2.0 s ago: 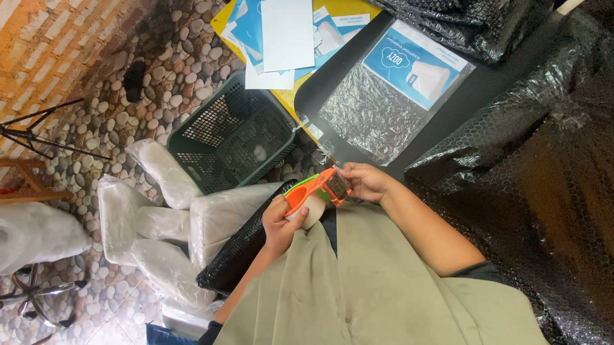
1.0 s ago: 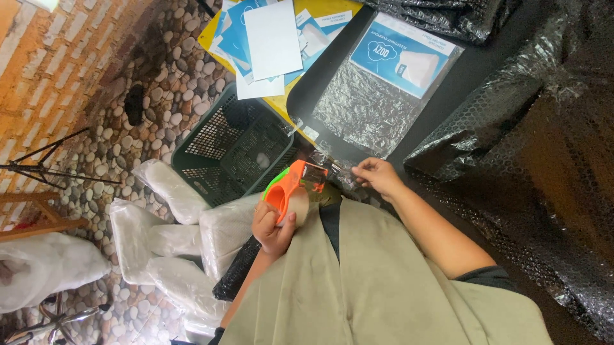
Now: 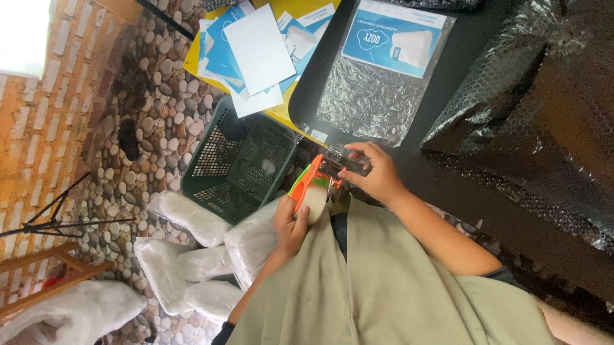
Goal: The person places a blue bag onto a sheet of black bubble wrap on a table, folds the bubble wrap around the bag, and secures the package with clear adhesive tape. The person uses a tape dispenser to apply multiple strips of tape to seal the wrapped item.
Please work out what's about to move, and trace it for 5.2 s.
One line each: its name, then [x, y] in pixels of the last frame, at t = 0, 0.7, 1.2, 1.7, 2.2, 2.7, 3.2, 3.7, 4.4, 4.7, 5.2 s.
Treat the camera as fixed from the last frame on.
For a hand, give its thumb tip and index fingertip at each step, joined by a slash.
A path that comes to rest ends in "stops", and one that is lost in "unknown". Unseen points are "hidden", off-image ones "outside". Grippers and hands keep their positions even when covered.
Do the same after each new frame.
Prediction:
orange and green tape dispenser: [312, 187] [352, 190] [413, 216] [405, 222] [394, 222] [325, 183] [346, 90] [355, 89] [358, 98] stops
black bubble-wrapped package: [537, 115] [537, 115] [537, 115] [537, 115] [537, 115] [537, 115] [537, 115] [537, 115] outside outside outside
strip of clear tape: hidden hidden hidden [458, 198] [413, 202] [393, 194] [398, 190] stops
left hand: [305, 204]/[299, 216] [357, 207]/[334, 215] [416, 244]/[391, 238] [399, 237]/[379, 244] [390, 239]/[365, 246] [318, 201]/[305, 219] [356, 111]/[334, 117] [370, 120]/[365, 97] [512, 166]/[507, 155] [509, 156]/[501, 151] [524, 160]/[512, 152]
right hand: [338, 174]/[347, 147] [382, 182]/[387, 183] [445, 206]/[451, 204] [477, 192]/[485, 189] [411, 197]/[419, 199] [397, 189]/[404, 186] [399, 187]/[415, 183] [502, 223]/[499, 222] [570, 201]/[573, 186] [552, 194]/[562, 178] [576, 197]/[576, 174]

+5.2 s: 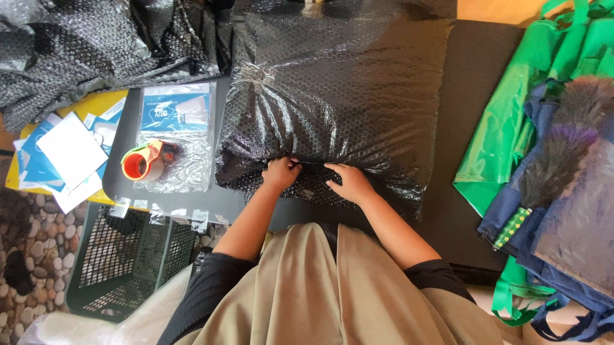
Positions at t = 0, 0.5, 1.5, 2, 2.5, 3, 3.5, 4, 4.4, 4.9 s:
black bubble-wrapped package: [331, 105] [334, 104] [334, 107] [335, 100] [335, 104] [336, 99] [329, 104] [318, 98] [328, 103] [333, 100]
strip of clear tape: [221, 221] [221, 221] [221, 221] [221, 221] [221, 221] [221, 221] [223, 225] [224, 228] [205, 241] [315, 158]
left hand: [301, 167]/[297, 163] [306, 187]/[310, 177] [306, 175]/[309, 167] [309, 154]/[308, 150] [313, 149]/[306, 148] [313, 150]/[306, 149] [229, 207]/[225, 201] [223, 237]/[224, 240] [214, 241]/[214, 242] [316, 170]/[310, 159]
right hand: [330, 182]/[325, 165] [317, 188]/[324, 163] [339, 167]/[336, 162] [340, 157]/[351, 145] [325, 180]/[317, 174] [332, 179]/[322, 155] [326, 184]/[317, 152] [326, 185]/[318, 151] [331, 183]/[317, 152] [342, 180]/[322, 153]

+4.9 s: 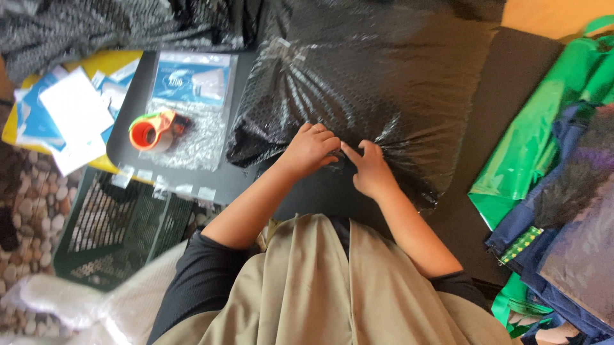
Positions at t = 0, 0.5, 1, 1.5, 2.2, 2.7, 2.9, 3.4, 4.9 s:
black bubble-wrapped package: [369, 91] [363, 87] [365, 86] [364, 86] [385, 100] stops
strip of clear tape: [336, 149] [338, 139] [340, 145] [335, 142] [385, 157] stops
left hand: [338, 161]/[333, 149] [335, 150]/[339, 129] [341, 153]/[347, 130] [335, 148]/[340, 120] [277, 175]/[271, 168] [293, 194]/[289, 189] [311, 207]/[297, 191] [302, 192]/[315, 180] [292, 169]/[288, 166]
right hand: [361, 175]/[344, 145] [347, 164]/[351, 130] [345, 151]/[348, 134] [342, 156]/[348, 132] [363, 178]/[358, 165] [326, 195]/[316, 192] [325, 197]/[322, 194] [313, 199]/[317, 202] [310, 171]/[308, 169]

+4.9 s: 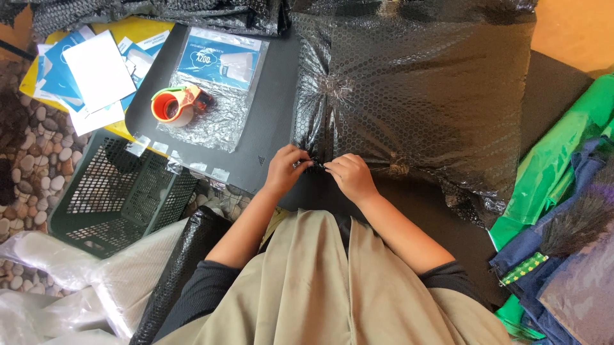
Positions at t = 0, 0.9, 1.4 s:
left hand: [310, 163]/[307, 160] [311, 155]/[299, 149] [284, 150]/[277, 146]
right hand: [328, 168]/[327, 165] [329, 170]/[327, 163] [328, 183]/[319, 163]

